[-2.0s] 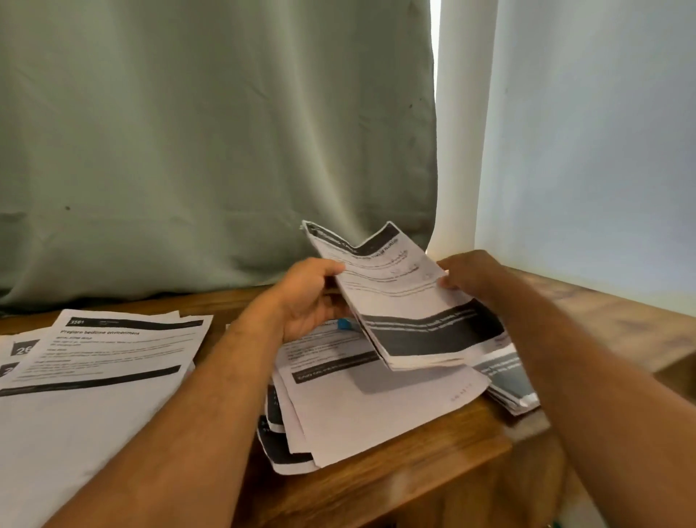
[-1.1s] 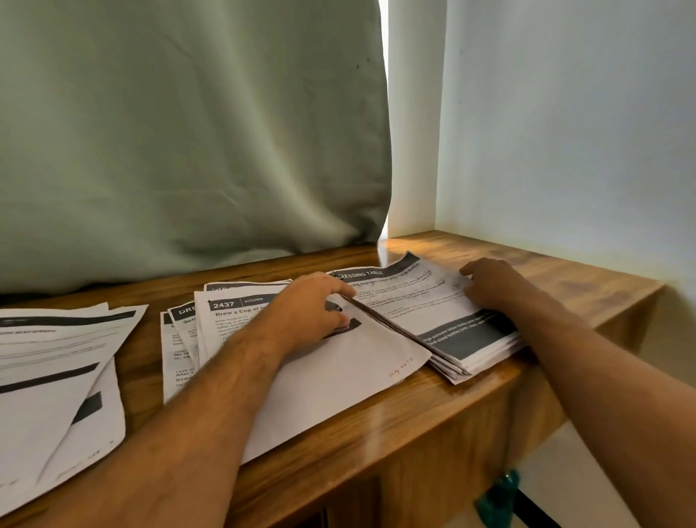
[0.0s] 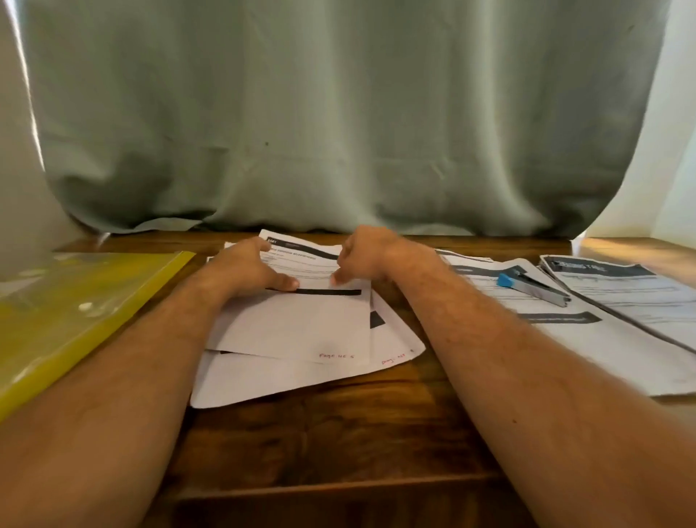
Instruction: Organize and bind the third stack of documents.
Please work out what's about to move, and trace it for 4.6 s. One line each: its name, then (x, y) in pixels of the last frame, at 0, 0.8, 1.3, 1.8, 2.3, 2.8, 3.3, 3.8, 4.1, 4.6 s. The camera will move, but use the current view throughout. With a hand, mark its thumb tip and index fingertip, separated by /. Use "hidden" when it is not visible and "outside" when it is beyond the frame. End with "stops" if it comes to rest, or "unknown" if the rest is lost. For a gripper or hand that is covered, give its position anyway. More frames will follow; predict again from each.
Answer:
sheet 2652, Screen Cleaning Check: hidden (289, 250) (289, 250) (289, 250) (289, 250) (289, 250) (289, 250) (289, 250) (289, 250) (271, 256)
sheet 2945, Empty Suitcase: hidden hidden (209, 405) (283, 275) (290, 275) (266, 235) (279, 213) (268, 206) (217, 374) (216, 375)
sheet 3561, Prepare bedtime environment: (299, 305) (294, 315) (321, 318) (324, 350) (324, 351) (317, 329) (297, 297) (300, 307) (312, 339) (315, 343)
left hand: (296, 283)/(269, 249) (268, 267)/(243, 245) (282, 239)/(288, 228) (277, 280)/(253, 274) (280, 275)/(245, 264) (263, 233)/(259, 223) (244, 213)/(260, 217) (260, 220)/(277, 222) (261, 223)/(269, 242) (275, 279)/(222, 237)
right hand: (325, 285)/(340, 265) (328, 316)/(323, 283) (336, 231)/(335, 186) (346, 278)/(328, 286) (345, 289)/(321, 294) (328, 249)/(325, 245) (303, 241)/(291, 219) (302, 237)/(294, 185) (307, 269)/(296, 268) (312, 300)/(299, 302)

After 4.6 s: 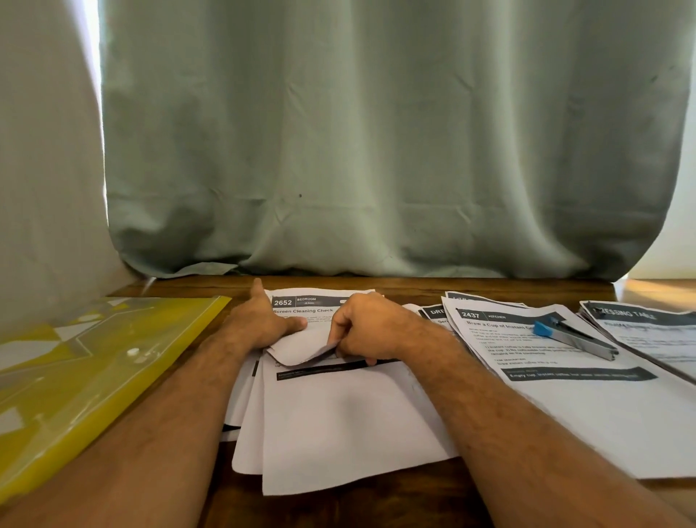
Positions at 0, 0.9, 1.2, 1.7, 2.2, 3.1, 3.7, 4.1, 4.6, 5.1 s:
sheet 2652, Screen Cleaning Check: (308, 310) (318, 287) (315, 265) (336, 240) (349, 213) (514, 122) (557, 372) (574, 373) (598, 372) (593, 376)
sheet 2945, Empty Suitcase: (250, 427) (244, 421) (245, 409) (242, 413) (242, 413) hidden hidden hidden hidden hidden
sheet 3561, Prepare bedtime environment: (348, 397) (342, 389) (336, 380) (350, 356) stops
blue and silver stapler: (574, 339) (574, 339) (574, 339) (574, 339) (574, 339) hidden hidden (572, 319) hidden hidden
left hand: (306, 324)/(257, 282) (265, 257)/(266, 263) (245, 223)/(242, 230) (284, 238)/(295, 235) (259, 242)/(260, 228) (360, 162)/(370, 148) (420, 299)/(420, 296) (427, 306)/(430, 295) (442, 303)/(451, 295) (454, 285)/(457, 289)
right hand: (342, 348)/(330, 350) (337, 318)/(325, 316) (342, 317)/(331, 315) (361, 243)/(366, 210) (355, 243)/(350, 232) (479, 86)/(464, 83) (505, 288)/(500, 264) (559, 322)/(577, 316) (596, 306)/(601, 291) (538, 284)/(521, 288)

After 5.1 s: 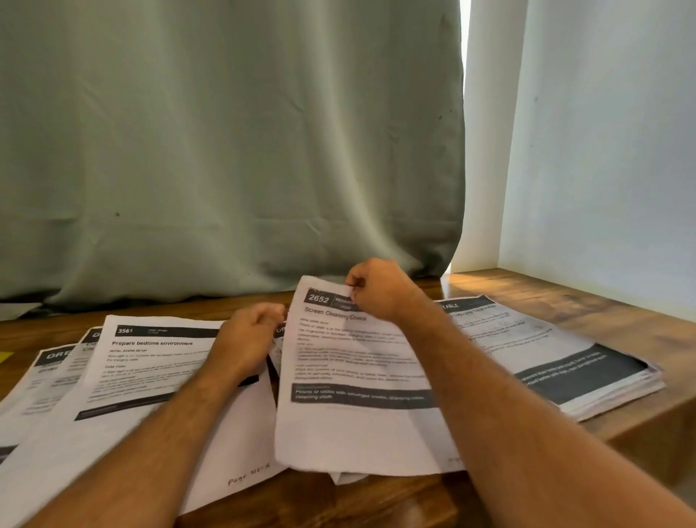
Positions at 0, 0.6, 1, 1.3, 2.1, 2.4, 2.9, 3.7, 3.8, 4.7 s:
sheet 2437, Brew a Cup of Instant Coffee: (314, 392) (314, 392) (314, 392) (329, 322) (326, 301) (323, 276) (341, 270) (321, 333) (322, 333) (283, 351)
sheet 3565, bedroom task: hidden hidden hidden hidden hidden hidden hidden (318, 324) (322, 324) (312, 295)
left hand: (284, 302)/(292, 304) (298, 343)/(299, 322) (286, 328)/(301, 304) (293, 319)/(302, 307) (307, 300)/(308, 296) (281, 285)/(285, 283) (299, 285)/(304, 280) (302, 320)/(299, 312) (310, 329)/(298, 317) (274, 294)/(273, 293)
right hand: (359, 292)/(346, 297) (340, 327)/(331, 327) (347, 337)/(338, 339) (352, 326)/(340, 326) (338, 324)/(328, 328) (343, 310)/(331, 315) (337, 286)/(331, 280) (358, 331)/(353, 328) (358, 332)/(353, 329) (341, 312)/(334, 312)

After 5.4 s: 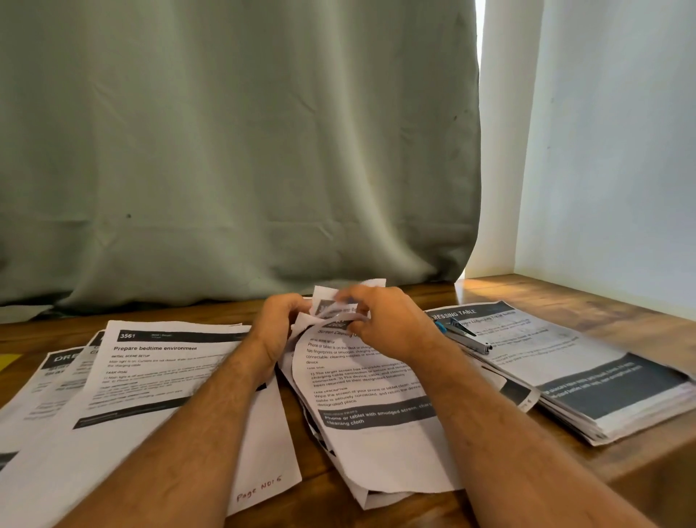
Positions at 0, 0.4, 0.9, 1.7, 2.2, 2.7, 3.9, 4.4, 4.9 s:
sheet 2652, Screen Cleaning Check: (375, 397) (376, 397) (384, 390) (390, 366) (363, 325) (285, 202) (224, 443) (228, 412) (234, 433)
sheet 3406, Change Bed Sheets: (326, 296) (319, 291) (319, 289) (290, 281) (292, 269) (226, 93) (202, 301) (131, 461) (140, 474)
sheet 2437, Brew a Cup of Instant Coffee: (296, 354) (299, 351) (303, 348) (368, 371) stops
sheet 3565, bedroom task: (313, 318) (310, 327) (300, 333) hidden hidden hidden hidden hidden hidden
left hand: (311, 307)/(321, 322) (286, 291)/(294, 277) (280, 280)/(291, 269) (264, 231)/(246, 204) (262, 227)/(256, 211) (147, 16)/(164, 25) (137, 317)/(162, 306) (139, 280)/(178, 292) (134, 294)/(153, 299)
right hand: (348, 322)/(334, 293) (352, 315)/(342, 313) (365, 303)/(355, 295) (384, 262)/(378, 269) (365, 267)/(361, 266) (297, 108)/(289, 103) (163, 320)/(171, 312) (189, 280)/(194, 275) (207, 333)/(196, 333)

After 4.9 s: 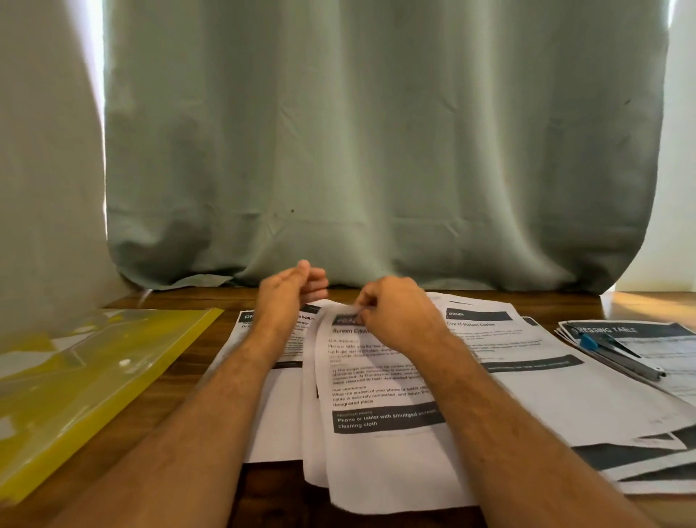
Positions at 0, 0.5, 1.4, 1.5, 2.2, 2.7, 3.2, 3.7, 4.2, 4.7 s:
sheet 2652, Screen Cleaning Check: (381, 401) (381, 419) (375, 418) (375, 417) (374, 410) (373, 408) (372, 404) (370, 400) (370, 357) (382, 164)
sheet 3406, Change Bed Sheets: (313, 414) (309, 435) (301, 438) (301, 437) (302, 436) (301, 433) (302, 428) (301, 417) (292, 344) (287, 201)
sheet 2945, Empty Suitcase: hidden (322, 280) (305, 269) (302, 270) (307, 264) (324, 286) (316, 282) (310, 256) (316, 212) (271, 194)
sheet 3561, Prepare bedtime environment: (277, 408) (306, 342) (291, 326) (291, 325) (317, 297) (274, 395) (273, 395) (321, 400) stops
left hand: (307, 274)/(319, 280) (293, 299)/(287, 290) (274, 292)/(286, 286) (273, 291)/(284, 287) (306, 269)/(309, 281) (299, 270)/(305, 272) (265, 245)/(273, 249) (247, 215)/(241, 209) (264, 141)/(272, 127) outside
right hand: (361, 313)/(352, 312) (348, 365)/(341, 362) (335, 325)/(336, 262) (336, 325)/(335, 266) (336, 323)/(333, 257) (336, 323)/(326, 277) (340, 323)/(331, 306) (341, 317)/(334, 273) (353, 245)/(348, 239) outside

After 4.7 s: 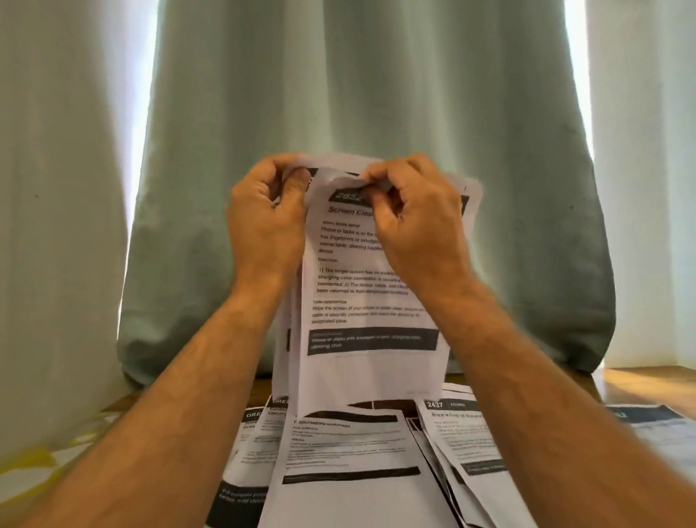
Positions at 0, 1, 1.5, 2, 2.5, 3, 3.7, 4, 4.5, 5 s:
sheet 2652, Screen Cleaning Check: (372, 294) (414, 476) (413, 476) (406, 478) (404, 481) (409, 477) (403, 475) (410, 477) (513, 439) (541, 507)
sheet 3406, Change Bed Sheets: (296, 327) (354, 474) (349, 473) (349, 483) hidden hidden hidden hidden hidden hidden
sheet 2945, Empty Suitcase: (283, 321) (343, 474) (359, 354) (344, 483) hidden hidden hidden hidden hidden hidden
left hand: (304, 168)/(316, 166) (336, 380)/(347, 378) (319, 362)/(332, 357) (340, 356)/(359, 361) (342, 362)/(358, 367) (392, 389)/(362, 363) (362, 386)/(354, 373) (358, 391)/(354, 373) (418, 442)/(423, 446) (412, 441)/(414, 435)
right hand: (378, 181)/(368, 175) (381, 363)/(372, 359) (369, 373)/(369, 372) (378, 359)/(370, 346) (375, 359)/(365, 338) (376, 361)/(363, 343) (387, 357)/(381, 339) (378, 360)/(375, 352) (449, 331)/(441, 333) (509, 431)/(503, 428)

